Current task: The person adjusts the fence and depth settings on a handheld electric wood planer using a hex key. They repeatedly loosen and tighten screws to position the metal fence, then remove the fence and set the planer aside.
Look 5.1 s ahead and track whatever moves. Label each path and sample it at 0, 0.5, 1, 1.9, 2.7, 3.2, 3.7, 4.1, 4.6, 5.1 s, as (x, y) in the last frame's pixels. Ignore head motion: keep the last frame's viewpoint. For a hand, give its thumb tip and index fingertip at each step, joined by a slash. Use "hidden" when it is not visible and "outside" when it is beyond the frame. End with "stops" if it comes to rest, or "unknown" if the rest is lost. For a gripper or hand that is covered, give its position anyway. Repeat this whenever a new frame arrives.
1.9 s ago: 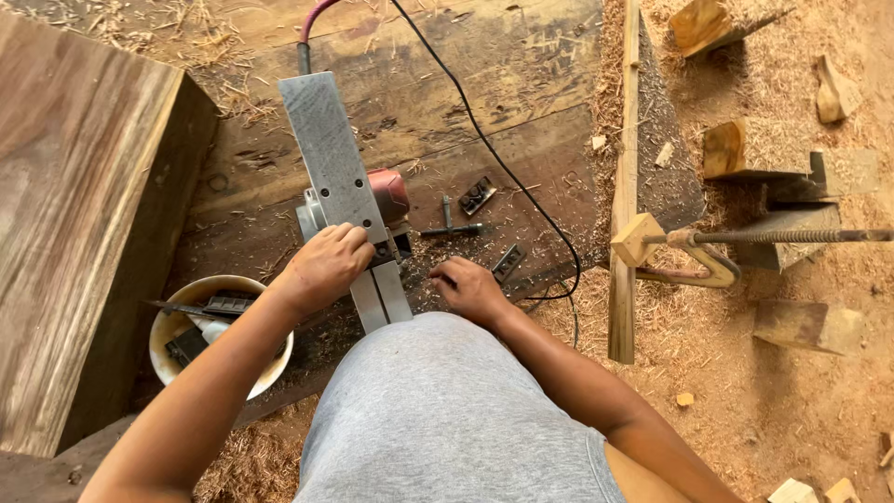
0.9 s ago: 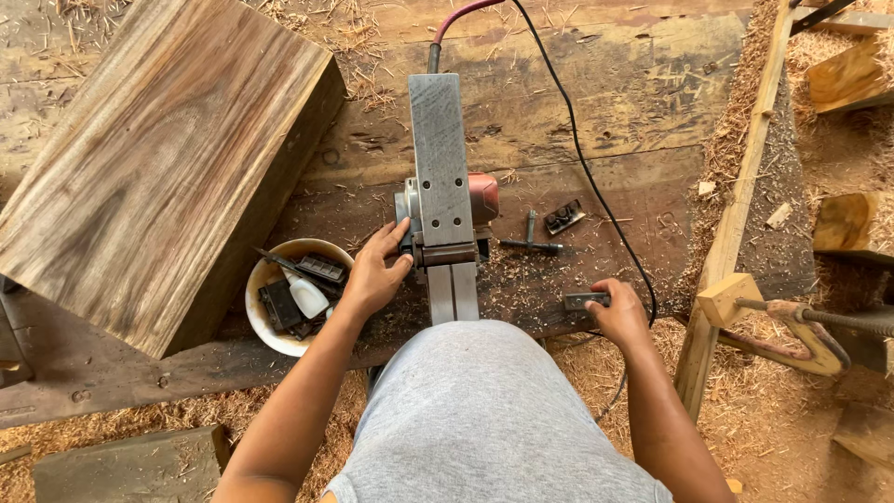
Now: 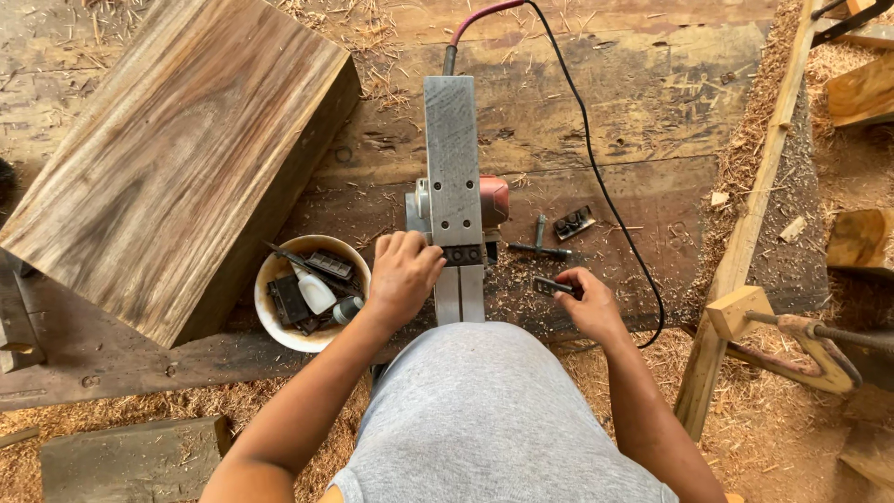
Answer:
flat slotted planer blade: (555, 286) (547, 292) (549, 285) (504, 252) (488, 253) (457, 257) stops
left hand: (441, 261)/(436, 255) (432, 263)/(437, 258) (424, 251)/(427, 222) (424, 251)/(425, 222) (422, 249)/(424, 222) (425, 250)/(427, 223) (424, 248)/(426, 222) (415, 250)/(419, 223) (427, 248)/(431, 224) (424, 252)/(424, 222)
right hand: (557, 294)/(559, 280) (550, 300)/(552, 286) (556, 287)/(553, 270) (516, 251)/(511, 239) (506, 249)/(510, 238) (469, 253)/(494, 250) (569, 228)/(585, 213) (568, 225)/(575, 215) (632, 208)/(623, 214) (579, 217)/(578, 214)

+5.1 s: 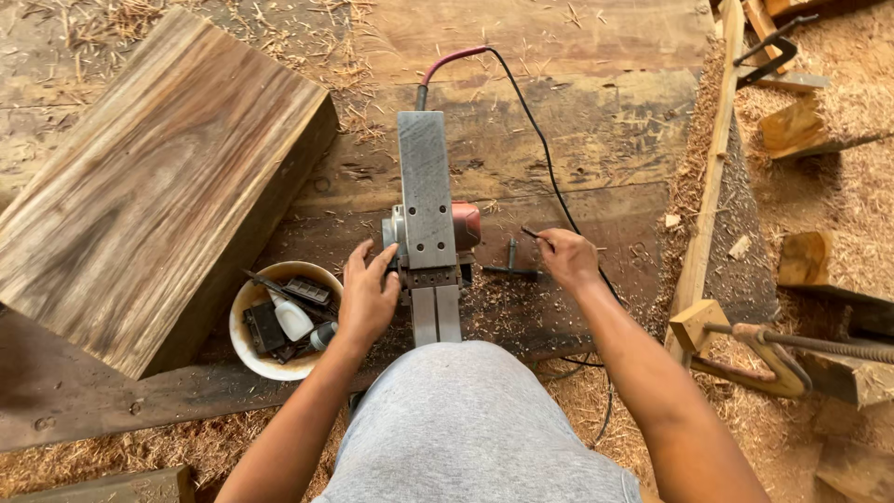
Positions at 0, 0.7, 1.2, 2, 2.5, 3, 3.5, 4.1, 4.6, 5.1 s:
dark blade clamp plate with bolt holes: (532, 233) (362, 267) (393, 268) (441, 291) (439, 283) (434, 277) (429, 281) (435, 291) (442, 277) (429, 276)
left hand: (396, 272)/(396, 244) (373, 281)/(370, 274) (389, 287)/(389, 267) (416, 307)/(420, 275) (428, 307)/(421, 277) (413, 283)/(406, 277) (407, 263)/(452, 277) (426, 274)/(448, 276) (437, 262)/(441, 264) (392, 268)/(384, 270)
right hand: (541, 239)/(541, 237) (450, 275)/(464, 275) (452, 273)/(464, 268) (454, 320)/(460, 323) (456, 293)/(463, 269) (455, 277)/(461, 276) (438, 301)/(418, 288) (444, 289)/(446, 280) (448, 274)/(441, 259) (456, 281)/(454, 274)

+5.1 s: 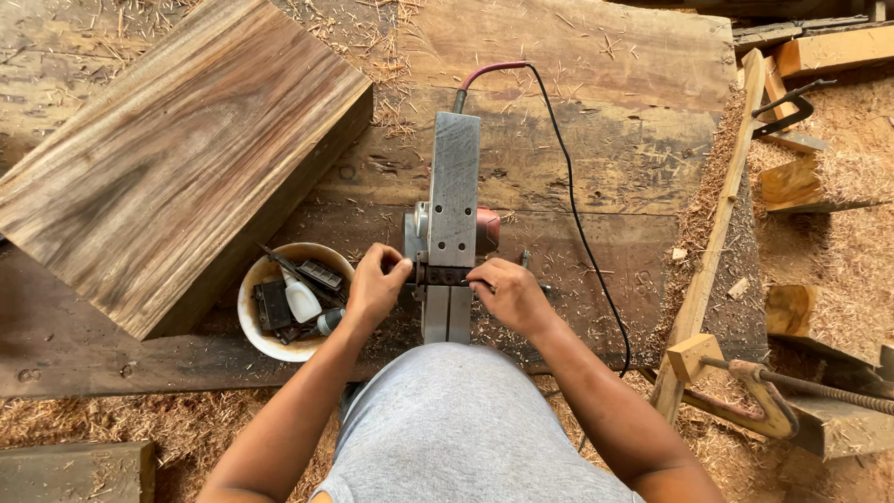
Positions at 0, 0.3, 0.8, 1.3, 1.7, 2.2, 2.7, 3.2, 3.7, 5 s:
dark blade clamp plate with bolt holes: (447, 275) (443, 279) (443, 279) (440, 279) (445, 279) (439, 284) (442, 279) (438, 278) (436, 278) (425, 279)
left hand: (408, 264)/(399, 265) (409, 277)/(395, 269) (411, 275)/(398, 268) (411, 273)/(398, 267) (414, 274)/(399, 266) (429, 281)/(440, 257) (406, 286)/(413, 280) (409, 279)/(409, 278) (419, 278)/(420, 264) (411, 281)/(403, 247)
right hand: (473, 283)/(471, 276) (467, 283)/(465, 278) (468, 280)/(466, 280) (454, 275)/(477, 275) (459, 274)/(478, 273) (442, 300)/(440, 282) (462, 279)/(455, 272) (456, 278)/(452, 276) (444, 283)/(452, 273) (434, 283)/(442, 278)

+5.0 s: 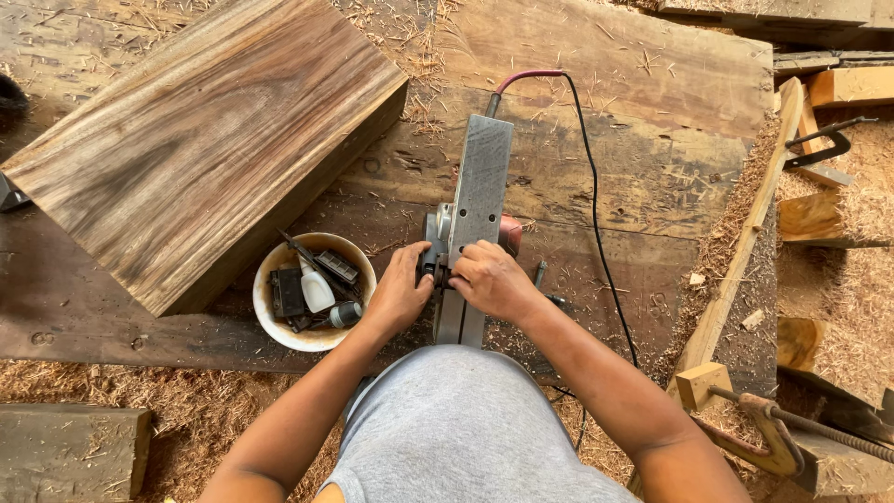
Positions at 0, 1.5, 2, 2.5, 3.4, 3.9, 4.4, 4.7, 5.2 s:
dark blade clamp plate with bolt holes: (446, 277) (475, 282) (481, 282) (474, 285) (467, 286) (469, 285) (469, 286) (474, 291) (481, 291)
left hand: (431, 277)/(426, 243) (449, 276)/(452, 254) (465, 284)/(468, 267) (451, 291)/(461, 268) (444, 290)/(446, 268) (438, 287)/(455, 277) (446, 287)/(456, 278) (450, 294)/(465, 282) (462, 294)/(470, 283)
right hand: (454, 282)/(462, 277) (499, 283)/(496, 270) (494, 286)/(507, 280) (491, 295)/(505, 288) (498, 299)/(499, 290) (499, 296)/(500, 289) (494, 299)/(503, 292) (489, 296)/(502, 288) (496, 295)/(498, 286)

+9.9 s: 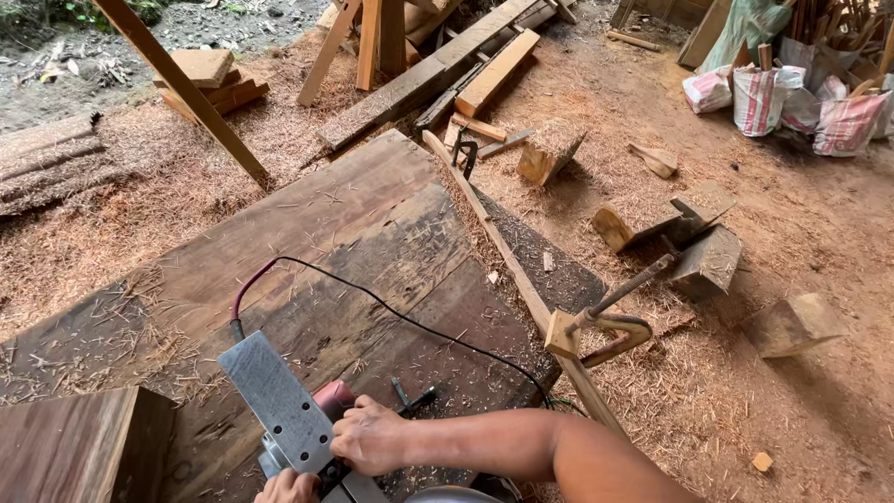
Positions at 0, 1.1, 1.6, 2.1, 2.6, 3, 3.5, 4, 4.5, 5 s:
dark blade clamp plate with bolt holes: (331, 475) (341, 467) (332, 462) (322, 457) (312, 453) (304, 449) (329, 454) stops
left hand: (325, 484)/(315, 477) (333, 480)/(331, 463) (327, 478)/(322, 458) unknown
right hand: (354, 460)/(350, 460) (350, 459)/(351, 454) (371, 447)/(367, 438) outside outside outside (465, 488)/(468, 478) (334, 456)/(327, 443) stops

